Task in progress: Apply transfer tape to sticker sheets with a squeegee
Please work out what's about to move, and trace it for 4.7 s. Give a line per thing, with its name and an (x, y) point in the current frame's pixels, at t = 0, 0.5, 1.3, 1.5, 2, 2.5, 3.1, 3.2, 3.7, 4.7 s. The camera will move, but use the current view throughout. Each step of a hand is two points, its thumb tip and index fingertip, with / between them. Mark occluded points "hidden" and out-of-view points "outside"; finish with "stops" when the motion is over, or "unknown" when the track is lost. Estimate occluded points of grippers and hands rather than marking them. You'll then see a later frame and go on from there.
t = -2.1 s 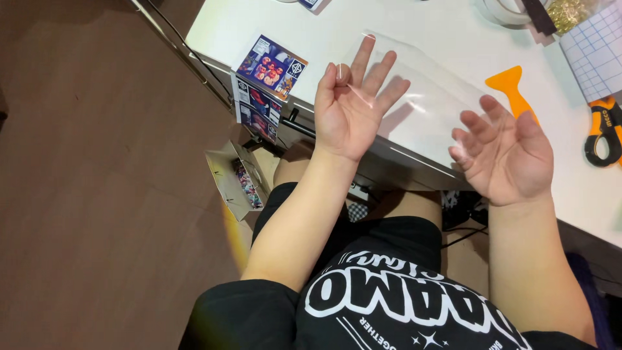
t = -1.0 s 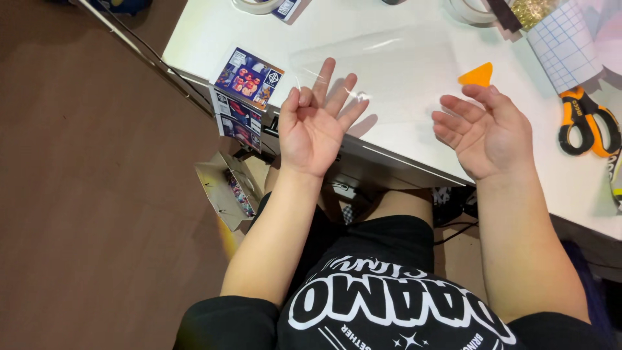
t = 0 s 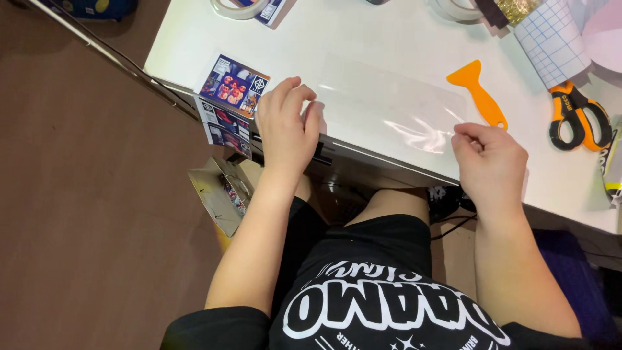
clear transfer tape sheet: (389, 109) (385, 101) (353, 88) (341, 85) (315, 91) stops
purple portrait sticker sheet: hidden hidden hidden hidden (267, 4) (262, 7) outside outside (354, 87) (347, 89)
left hand: (314, 104)/(313, 99) (314, 108)/(319, 111) (310, 118)/(317, 112) (310, 119)/(316, 114) (313, 120)/(316, 114) (313, 120)/(315, 114) (312, 119)/(318, 115) (312, 119)/(318, 115) (309, 120)/(317, 116) (308, 124)/(311, 114)
right hand: (462, 138)/(455, 131) (457, 144)/(453, 137) (476, 126)/(476, 143) (462, 88)/(456, 92) outside outside outside outside (372, 71)/(369, 52) (363, 74)/(361, 59)

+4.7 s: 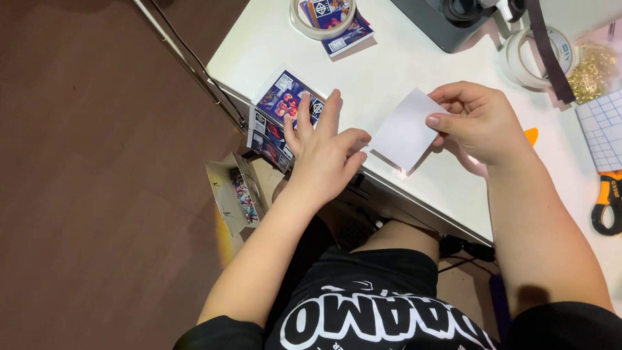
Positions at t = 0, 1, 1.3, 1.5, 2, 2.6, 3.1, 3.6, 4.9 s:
purple portrait sticker sheet: (407, 130) (397, 131) (392, 131) (392, 131) (392, 130) stops
left hand: (361, 156)/(366, 147) (356, 158)/(358, 136) (355, 157)/(361, 139) (355, 156)/(363, 140) (356, 154)/(369, 151) (356, 154)/(369, 151) (383, 163)/(373, 154) (394, 157)/(386, 150) (391, 159)/(386, 152)
right hand: (428, 121)/(428, 104) (418, 121)/(415, 106) (414, 122)/(410, 105) (413, 122)/(408, 105) (409, 125)/(406, 105) (405, 125)/(403, 113) (406, 132)/(402, 113) (463, 91)/(461, 82) (497, 17)/(469, 27)

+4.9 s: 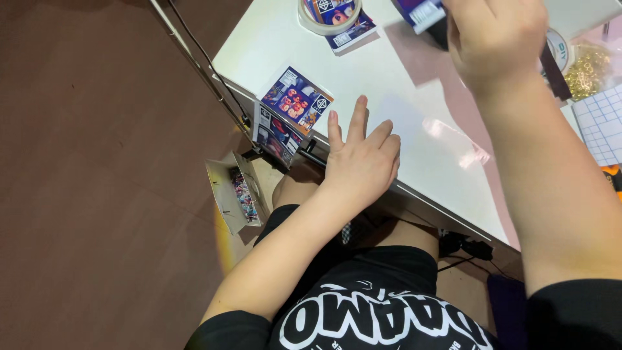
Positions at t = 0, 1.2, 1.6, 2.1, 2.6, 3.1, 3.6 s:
purple portrait sticker sheet: (420, 12) (449, 155) (444, 156) (442, 155) (438, 154) (431, 154) (436, 151)
left hand: (393, 155)/(388, 148) (389, 167)/(399, 162) (377, 175)/(393, 177) (379, 182)/(405, 173) (376, 180)/(403, 172) (375, 180)/(402, 173) (371, 185)/(401, 174)
right hand: (497, 16)/(469, 26) (458, 157)/(466, 131) (454, 158)/(462, 133) (452, 158)/(458, 134) (453, 157)/(447, 141) (448, 157)/(443, 142) (466, 141)/(469, 142)

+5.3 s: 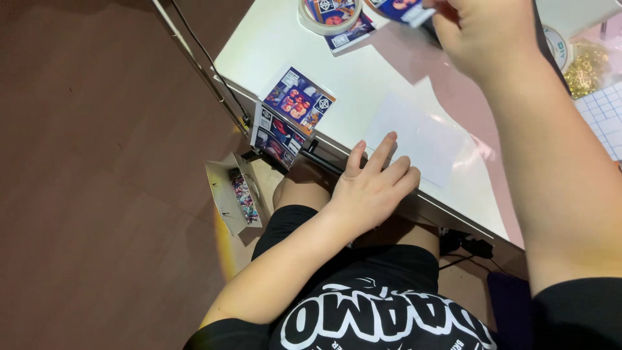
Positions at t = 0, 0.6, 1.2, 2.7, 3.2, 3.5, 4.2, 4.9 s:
clear transfer tape sheet: (430, 151) (430, 151) (430, 151) (430, 151) (430, 151) (430, 151) (430, 151) (466, 159)
purple portrait sticker sheet: (394, 124) (394, 124) (394, 124) (394, 124) (394, 124) (394, 124) (394, 124) (426, 133)
purple portrait sticker sheet: (434, 153) (434, 153) (434, 153) (434, 153) (434, 153) (434, 153) (434, 153) (463, 157)
purple portrait sticker sheet: hidden (554, 160) (486, 172) (474, 176) (475, 175) (475, 174) (476, 168) (528, 185)
left hand: (389, 169)/(407, 174) (392, 189)/(420, 169) (414, 188)/(417, 168) (407, 206)/(449, 194) (420, 198)/(452, 191) (414, 200)/(450, 192) (411, 210)/(448, 193) (466, 204)/(493, 196)

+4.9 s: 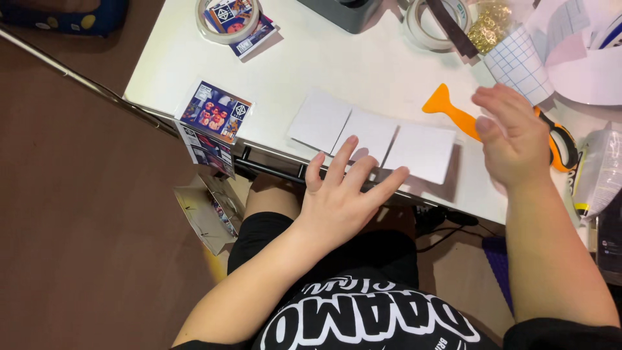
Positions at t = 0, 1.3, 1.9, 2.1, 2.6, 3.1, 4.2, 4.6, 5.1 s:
purple portrait sticker sheet: (421, 152) (407, 143) (404, 142) (404, 145) (403, 152) stops
orange plastic squeegee: (454, 113) (405, 176) (399, 171) (401, 173) (500, 163) (438, 306) (407, 223) (399, 231) (424, 193)
left hand: (381, 181)/(400, 169) (329, 167)/(307, 140) (383, 197)/(385, 158) (352, 179)/(340, 141) (330, 169)/(309, 134) (399, 269)/(404, 266) (393, 251)/(396, 228) (389, 219)/(392, 214) (387, 195)/(391, 185)
right hand: (482, 123)/(471, 101) (415, 182)/(406, 158) (410, 179)/(405, 161) (410, 182)/(405, 159) (475, 183)/(474, 162) (414, 313)/(400, 315) (412, 210)/(387, 223) (398, 235)/(394, 233) (430, 200)/(420, 189)

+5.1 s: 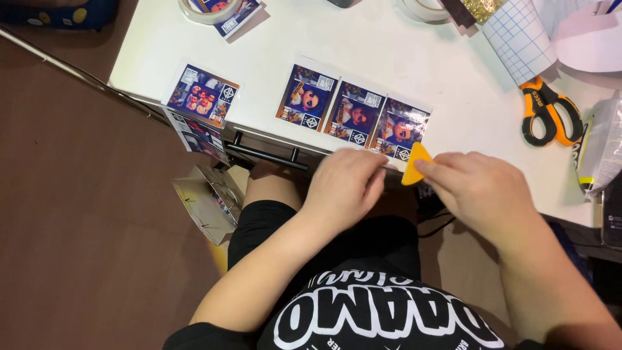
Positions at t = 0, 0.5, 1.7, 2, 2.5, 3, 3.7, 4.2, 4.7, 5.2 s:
orange plastic squeegee: (418, 165) (414, 156) (405, 144) (435, 154) (411, 132) (396, 118) (462, 123) (415, 120) (452, 124) (404, 107)
left hand: (383, 174)/(387, 163) (312, 127)/(312, 106) (304, 125)/(308, 105) stops
right hand: (429, 178)/(418, 167) (420, 166)/(415, 161) (409, 155)/(406, 150) (443, 155)/(438, 155) (420, 138)/(419, 137) (405, 120)/(403, 120) (472, 125)/(466, 133) (421, 128)/(415, 120) (457, 128)/(454, 126) (414, 113)/(411, 108)

